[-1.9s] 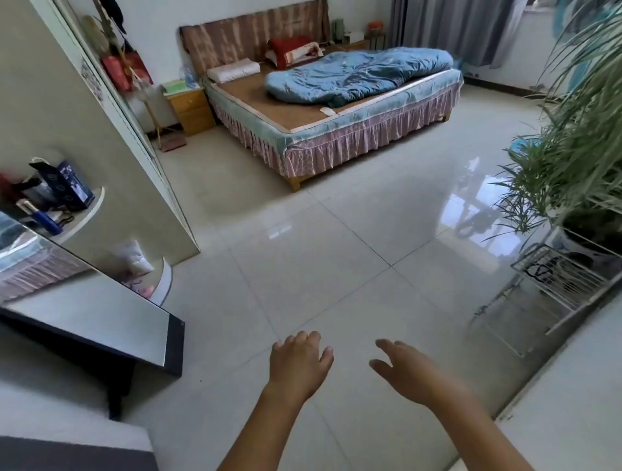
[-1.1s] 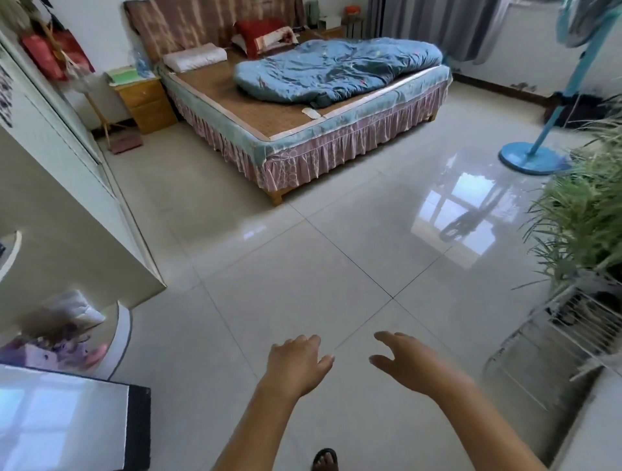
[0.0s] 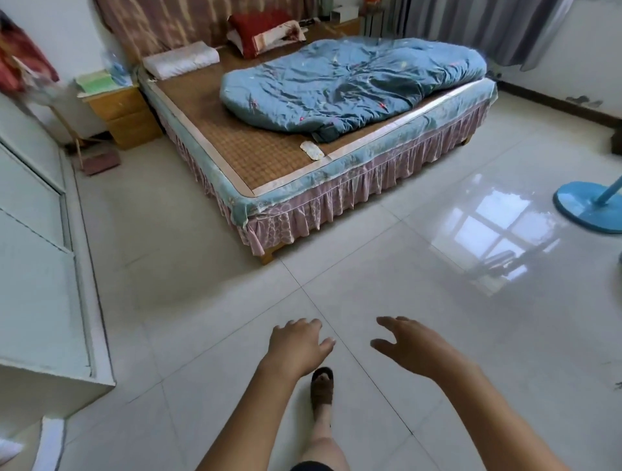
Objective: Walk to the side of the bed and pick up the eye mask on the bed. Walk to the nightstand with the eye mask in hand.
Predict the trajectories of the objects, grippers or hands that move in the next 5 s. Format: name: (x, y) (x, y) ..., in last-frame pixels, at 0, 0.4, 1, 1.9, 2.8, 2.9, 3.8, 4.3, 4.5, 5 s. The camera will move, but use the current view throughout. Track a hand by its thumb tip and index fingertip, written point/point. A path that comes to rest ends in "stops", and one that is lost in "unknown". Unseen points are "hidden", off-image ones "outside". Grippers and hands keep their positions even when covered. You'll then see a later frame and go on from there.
floral eye mask: (312, 151) (312, 151) (312, 151) (312, 151) (311, 150) (312, 147) (358, 78) (438, 60) (461, 55) (502, 40)
left hand: (332, 328)/(316, 321) (319, 212)/(309, 215) (331, 136)/(323, 143) (308, 121)/(302, 127) (304, 141)/(299, 146) (303, 140)/(298, 145) (349, 81)/(345, 87) (423, 63)/(418, 68) (446, 59)/(440, 64) (490, 41)/(484, 46)
right hand: (368, 330)/(373, 308) (346, 205)/(350, 198) (351, 132)/(354, 132) (316, 124)/(319, 127) (312, 151)/(318, 149) (312, 147)/(315, 148) (363, 80)/(365, 79) (440, 62)/(443, 61) (463, 57)/(466, 57) (506, 42)/(510, 40)

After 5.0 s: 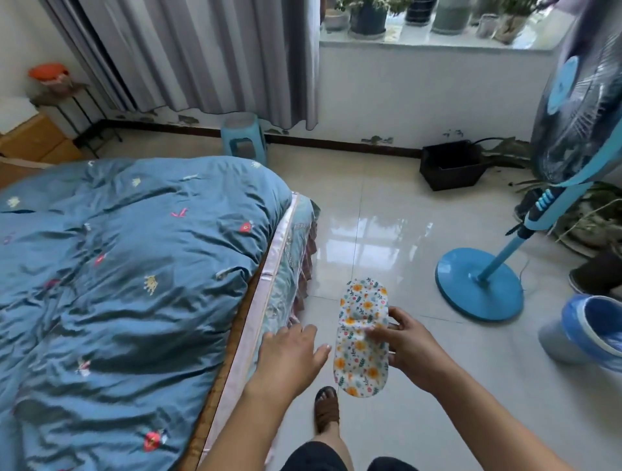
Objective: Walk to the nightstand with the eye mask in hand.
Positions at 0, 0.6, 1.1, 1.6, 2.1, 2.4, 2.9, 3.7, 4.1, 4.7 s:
floral eye mask: (362, 338) (363, 175) (348, 105) (299, 76) (239, 63) (207, 57) (143, 57) (55, 51) (21, 52) outside
left hand: (328, 336)/(314, 326) (339, 179)/(327, 183) (331, 120)/(322, 127) (284, 89)/(278, 99) (232, 73)/(227, 82) (200, 63)/(194, 73) (138, 64)/(133, 74) (48, 57)/(45, 66) (15, 55)/(13, 63) outside
right hand: (366, 327)/(367, 307) (367, 171)/(366, 163) (350, 105)/(346, 102) (298, 75)/(293, 75) (240, 62)/(235, 64) (204, 55)/(200, 58) (141, 55)/(137, 58) (52, 48)/(51, 52) (18, 49)/(17, 53) outside

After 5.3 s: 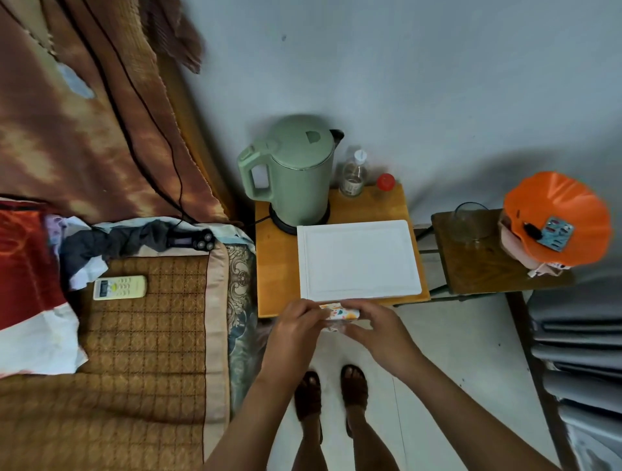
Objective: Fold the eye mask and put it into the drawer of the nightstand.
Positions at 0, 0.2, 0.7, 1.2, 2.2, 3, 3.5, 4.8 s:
floral eye mask: (339, 316) (338, 314) (345, 303) (348, 266) (341, 263) (340, 282) (301, 301) (276, 274)
clear plastic box drawer: hidden hidden hidden hidden (299, 268) (275, 270) stops
left hand: (321, 322)/(325, 315) (324, 318)/(325, 309) (337, 286)/(333, 284) (313, 264)/(304, 261) (310, 260)/(301, 255) (273, 279)/(247, 265) (287, 294)/(278, 286) (263, 278)/(249, 268)
right hand: (339, 326)/(336, 301) (344, 314)/(341, 301) (342, 305)/(346, 292) (352, 263)/(357, 259) (340, 289)/(347, 264) (343, 294)/(348, 291) (308, 305)/(304, 302) (346, 338)/(339, 296)

